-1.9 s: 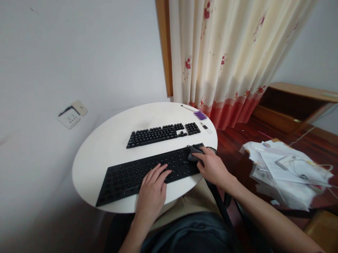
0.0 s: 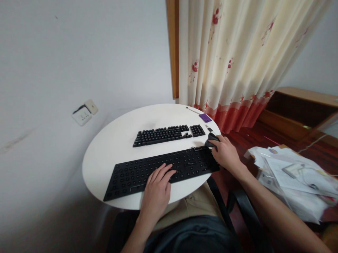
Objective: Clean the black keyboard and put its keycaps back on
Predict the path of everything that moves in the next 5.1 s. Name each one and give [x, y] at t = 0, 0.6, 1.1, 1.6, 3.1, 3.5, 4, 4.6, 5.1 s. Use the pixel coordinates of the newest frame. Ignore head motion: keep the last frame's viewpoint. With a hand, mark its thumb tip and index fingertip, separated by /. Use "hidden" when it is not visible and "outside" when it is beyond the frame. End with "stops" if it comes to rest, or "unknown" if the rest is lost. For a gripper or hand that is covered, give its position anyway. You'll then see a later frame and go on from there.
grey cleaning pad with yellow trim: [212, 141] [207, 146] [205, 145] [214, 143] [210, 156] [208, 158] [213, 158] [222, 159] [209, 166]
right hand: [214, 147]/[208, 143] [211, 152]/[203, 147] [209, 152]/[201, 147] [216, 149]/[209, 144] [216, 163]/[207, 157] [214, 164]/[204, 158] [220, 164]/[210, 158] [225, 166]/[216, 159] [215, 175]/[205, 168]

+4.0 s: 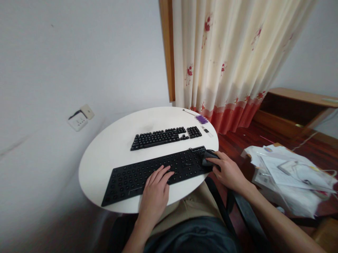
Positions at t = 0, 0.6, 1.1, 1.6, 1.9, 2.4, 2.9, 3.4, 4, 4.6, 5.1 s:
black keyboard base: [160, 174] [160, 174] [160, 174] [160, 174] [160, 174] [160, 174] [160, 174] [160, 174] [160, 174] [167, 169] [178, 162]
grey cleaning pad with yellow trim: [210, 159] [219, 159] [206, 167] [205, 167] [235, 159] [194, 162] [132, 167] [105, 144] [106, 143] [103, 146] [103, 146]
left hand: [164, 183]/[174, 173] [164, 183]/[174, 173] [164, 183]/[174, 173] [164, 183]/[174, 173] [164, 183]/[174, 173] [167, 179]/[169, 168] [127, 170]/[124, 161] [104, 143]/[98, 138] [111, 142]/[108, 138] [111, 171]/[120, 166] [131, 164]/[131, 158]
right hand: [217, 164]/[208, 159] [221, 166]/[213, 159] [212, 175]/[202, 169] [210, 177]/[201, 169] [236, 167]/[229, 160] [192, 165]/[187, 153] [152, 177]/[148, 163] [163, 176]/[157, 169] [167, 176]/[161, 169] [172, 172]/[169, 162] [183, 163]/[179, 155]

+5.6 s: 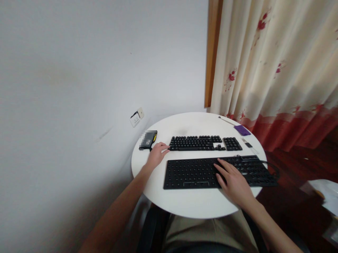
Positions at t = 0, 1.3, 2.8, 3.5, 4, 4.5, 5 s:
small black keycap: [170, 149] [167, 153] [168, 183] [169, 184] stops
small black keycap: [174, 149] [172, 151] [174, 180] [175, 181] [174, 183] stops
left hand: [169, 150]/[170, 148] [168, 155]/[169, 153] [166, 184]/[168, 181] [166, 186]/[170, 185] stops
right hand: [218, 174]/[214, 165] [172, 151]/[173, 152] [175, 182]/[173, 182] [175, 182]/[173, 182] [174, 184]/[172, 184] [173, 186]/[173, 188] [173, 186]/[173, 188]

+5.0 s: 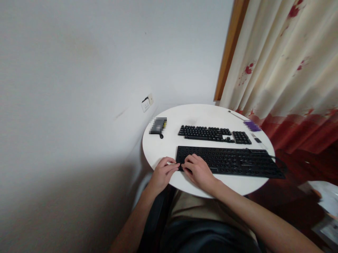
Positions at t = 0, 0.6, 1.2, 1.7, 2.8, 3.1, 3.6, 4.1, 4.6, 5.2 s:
small black keycap: [186, 137] [186, 137] [186, 137] [186, 137] [186, 137] [187, 136] [186, 138] [186, 139] [186, 138] [190, 164]
left hand: [177, 169]/[181, 165] [177, 168]/[180, 165] [176, 169]/[180, 166] [176, 169]/[180, 165] [184, 134]/[185, 134] [186, 137]/[187, 136] [185, 138]/[187, 137] [186, 140]/[187, 139] [185, 140]/[185, 138] [189, 166]/[190, 164]
right hand: [183, 168]/[183, 170] [186, 170]/[182, 170] [186, 170]/[182, 169] [187, 171]/[181, 169] [202, 136]/[199, 137] [200, 139]/[198, 139] [199, 140]/[199, 140] [199, 142]/[198, 142] stops

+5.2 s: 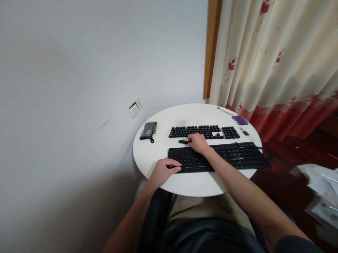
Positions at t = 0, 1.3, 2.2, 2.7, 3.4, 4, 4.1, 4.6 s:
long black spacebar keycap: [187, 143] [187, 142] [195, 163] [196, 165] [196, 168] stops
left hand: [180, 168]/[181, 166] [180, 170]/[181, 170] [187, 162]/[190, 159] [187, 164]/[189, 163] [188, 167]/[189, 166] [188, 168]/[191, 167] [187, 168]/[191, 167] [186, 172]/[191, 166]
right hand: [191, 143]/[189, 143] [189, 143]/[189, 143] [199, 162]/[197, 163] [203, 166]/[201, 165] [204, 167]/[201, 166] [205, 168]/[201, 168] [205, 168]/[201, 168] [207, 170]/[202, 168]

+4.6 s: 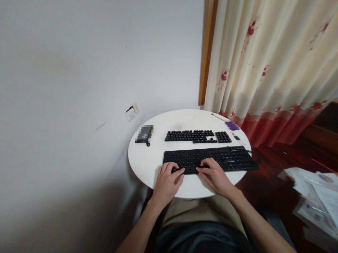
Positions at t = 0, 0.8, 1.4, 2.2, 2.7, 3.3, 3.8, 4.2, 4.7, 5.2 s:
black keyboard base: [208, 160] [208, 160] [208, 160] [208, 160] [199, 162] [196, 164] stops
long black spacebar keycap: [191, 171] [192, 170] [192, 169] [194, 170] [184, 172] [180, 173] stops
left hand: [181, 175]/[186, 169] [181, 174]/[185, 169] [171, 174]/[180, 171] [178, 173]/[183, 169] [165, 175]/[172, 171] [178, 182]/[183, 176] [175, 182]/[180, 173] [175, 183]/[179, 173] [182, 162]/[185, 154] [193, 141]/[195, 141]
right hand: [201, 173]/[196, 171] [201, 172]/[196, 171] [210, 171]/[199, 170] [211, 171]/[201, 170] [199, 176]/[190, 171] [193, 178]/[184, 172] [193, 178]/[184, 171] [193, 178]/[184, 172] [199, 165]/[193, 158] [204, 139]/[201, 141]

